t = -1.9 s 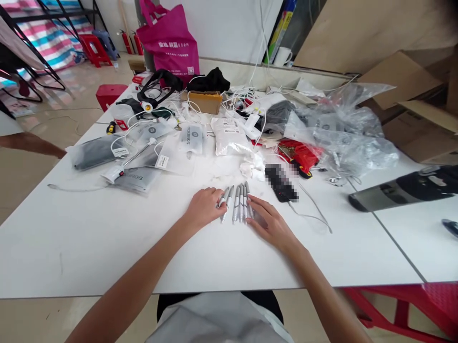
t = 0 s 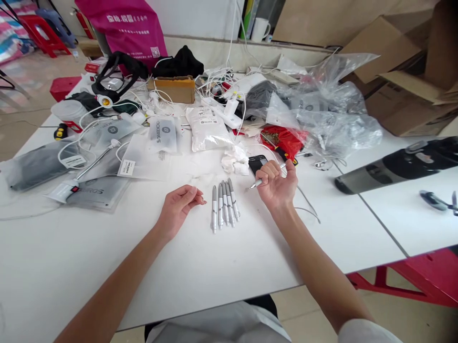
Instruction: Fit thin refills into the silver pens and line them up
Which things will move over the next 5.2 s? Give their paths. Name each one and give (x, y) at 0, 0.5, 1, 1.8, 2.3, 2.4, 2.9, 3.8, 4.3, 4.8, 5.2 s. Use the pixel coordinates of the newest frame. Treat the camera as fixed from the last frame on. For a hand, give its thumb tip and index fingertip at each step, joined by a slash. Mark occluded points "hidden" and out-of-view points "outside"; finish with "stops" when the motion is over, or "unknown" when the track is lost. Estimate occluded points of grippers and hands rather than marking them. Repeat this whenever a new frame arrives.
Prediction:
silver pen with grey grip: (268, 177) (238, 178) (202, 196) (199, 183) (204, 187) (205, 186) (203, 188) (205, 188) (219, 190) (229, 190) (220, 204)
grey pen grip section: hidden hidden hidden hidden hidden hidden hidden (178, 174) (167, 171) (205, 185) (203, 194)
left hand: (196, 189)/(199, 199) (215, 208)/(210, 187) (182, 182)/(190, 185) (184, 169)/(183, 177) (194, 181)/(196, 171) (195, 181)/(198, 175) (196, 181)/(196, 177) (181, 176)/(183, 176) (164, 169)/(166, 165) (201, 188)/(206, 187) (187, 174)/(210, 177)
right hand: (287, 156)/(282, 176) (264, 160)/(256, 175) (212, 200)/(203, 200) (199, 186)/(198, 186) (207, 189)/(206, 188) (207, 189)/(206, 188) (206, 190)/(206, 189) (206, 190)/(202, 186) (213, 189)/(214, 187) (210, 187)/(209, 185) (207, 199)/(202, 192)

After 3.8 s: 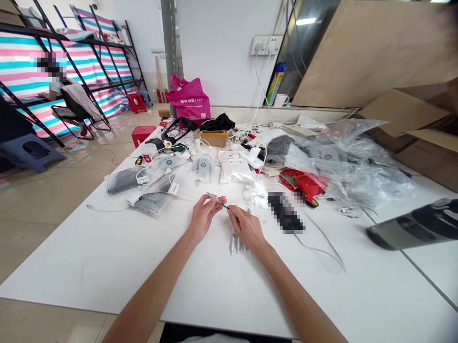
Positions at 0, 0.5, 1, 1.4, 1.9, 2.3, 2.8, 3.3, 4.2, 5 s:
silver pen with grey grip: (230, 211) (241, 213) (249, 214) (241, 224) (241, 226) (240, 230) (241, 224) (243, 214) (241, 229) (240, 230)
grey pen grip section: (213, 196) (205, 193) (231, 207) (229, 214) (227, 215) (226, 218) (227, 217) (231, 206) (228, 216) (228, 218)
left hand: (215, 197)/(215, 199) (203, 192)/(205, 189) (228, 208)/(232, 210) (219, 197)/(235, 203) (215, 195)/(235, 201) (214, 194)/(233, 200) (223, 201)/(235, 201) (230, 208)/(229, 207) (215, 196)/(235, 200) (213, 195)/(231, 197)
right hand: (231, 213)/(228, 209) (236, 212)/(238, 211) (235, 209)/(234, 209) (232, 219)/(228, 213) (230, 220)/(228, 214) (227, 222)/(225, 216) (229, 218)/(229, 214) (232, 212)/(232, 205) (231, 219)/(228, 215) (230, 219)/(229, 216)

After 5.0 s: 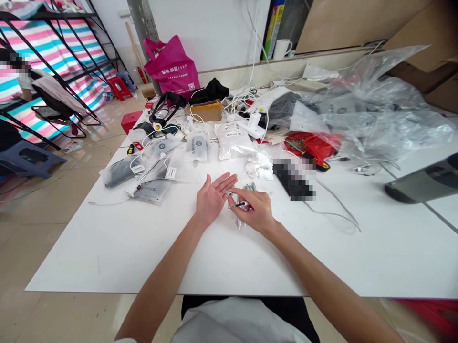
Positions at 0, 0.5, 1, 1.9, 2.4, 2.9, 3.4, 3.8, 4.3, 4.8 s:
silver pen with grey grip: (243, 205) (240, 202) (246, 197) (242, 189) (240, 191) (239, 191) (236, 189) stops
grey pen grip section: (229, 194) (229, 192) (233, 189) (210, 175) (211, 175) (213, 175) (219, 178) (219, 178) (198, 173) (203, 175)
left hand: (210, 173)/(231, 172) (211, 173)/(230, 175) (227, 184)/(234, 187) (208, 175)/(207, 169) (211, 176)/(207, 168) (213, 177)/(209, 169) (225, 181)/(227, 180) (226, 181)/(228, 180) (205, 171)/(204, 172) (210, 174)/(210, 173)
right hand: (230, 196)/(229, 193) (229, 197)/(228, 193) (233, 192)/(233, 188) (235, 186)/(233, 186) stops

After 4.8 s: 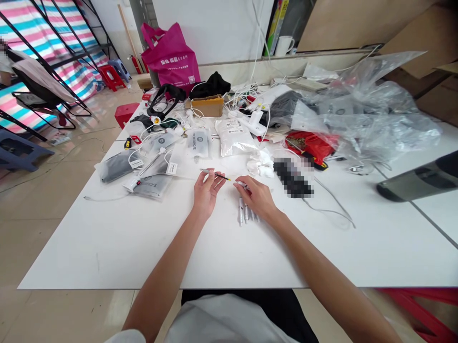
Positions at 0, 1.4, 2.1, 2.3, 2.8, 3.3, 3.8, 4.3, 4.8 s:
silver pen with grey grip: (243, 185) (241, 186) (236, 175) (239, 172) (243, 174) (265, 148) (246, 190) (251, 191) (248, 194)
grey pen grip section: (207, 171) (212, 172) (212, 177) (213, 179) (216, 178) (213, 173) (222, 183) (226, 184) (216, 183)
left hand: (214, 171)/(213, 170) (218, 174)/(219, 173) (225, 177)/(226, 180) (225, 178)/(227, 180) (225, 177)/(230, 177) (222, 172)/(229, 173) (233, 185)/(236, 191) (236, 186)/(238, 192) (233, 183)/(234, 192)
right hand: (237, 185)/(236, 183) (232, 184)/(229, 183) (231, 176)/(229, 179) (234, 174)/(232, 176) (236, 174)/(234, 174) (257, 154)/(260, 151) (237, 188)/(237, 186) (241, 189)/(242, 193) (239, 191)/(239, 191)

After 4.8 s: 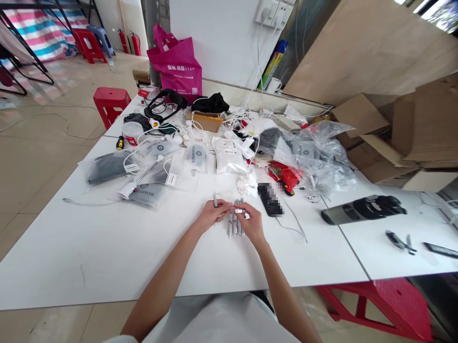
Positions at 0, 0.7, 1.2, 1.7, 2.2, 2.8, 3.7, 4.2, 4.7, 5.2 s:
silver pen with grey grip: (241, 212) (245, 212) (244, 211) (244, 215) (244, 217) (231, 215) (238, 210) stops
left hand: (232, 203)/(230, 210) (228, 200)/(231, 201) (235, 206)/(235, 206) (239, 209)/(239, 206) (214, 187)/(224, 191) (221, 189)/(231, 193) (238, 206)/(234, 200) (237, 209)/(233, 202) stops
right hand: (234, 210)/(233, 209) (245, 213)/(242, 206) (244, 215)/(239, 207) (243, 217)/(239, 211) (242, 218)/(239, 215) (230, 217)/(226, 213) (239, 214)/(237, 211) (238, 215)/(237, 213) (239, 215)/(235, 215) (239, 216)/(233, 211)

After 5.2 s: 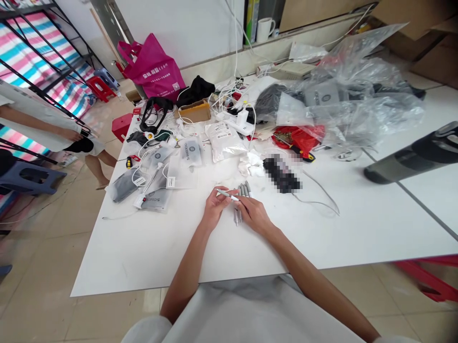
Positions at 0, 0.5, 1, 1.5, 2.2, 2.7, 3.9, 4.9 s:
silver pen with grey grip: (233, 198) (234, 197) (235, 197) (236, 199) (234, 198) (233, 201) (225, 226) (260, 198)
left hand: (231, 199)/(228, 192) (226, 194)/(228, 189) (224, 194)/(226, 190) (220, 192)/(222, 190) (222, 191)/(226, 189) (219, 192)/(224, 190) (215, 207)/(226, 212) (233, 215)/(233, 202)
right hand: (237, 203)/(231, 199) (237, 202)/(236, 203) (237, 202)/(236, 201) (237, 202)/(236, 202) (238, 202)/(235, 204) (238, 201)/(234, 205) (228, 260)/(223, 240) (256, 213)/(254, 206)

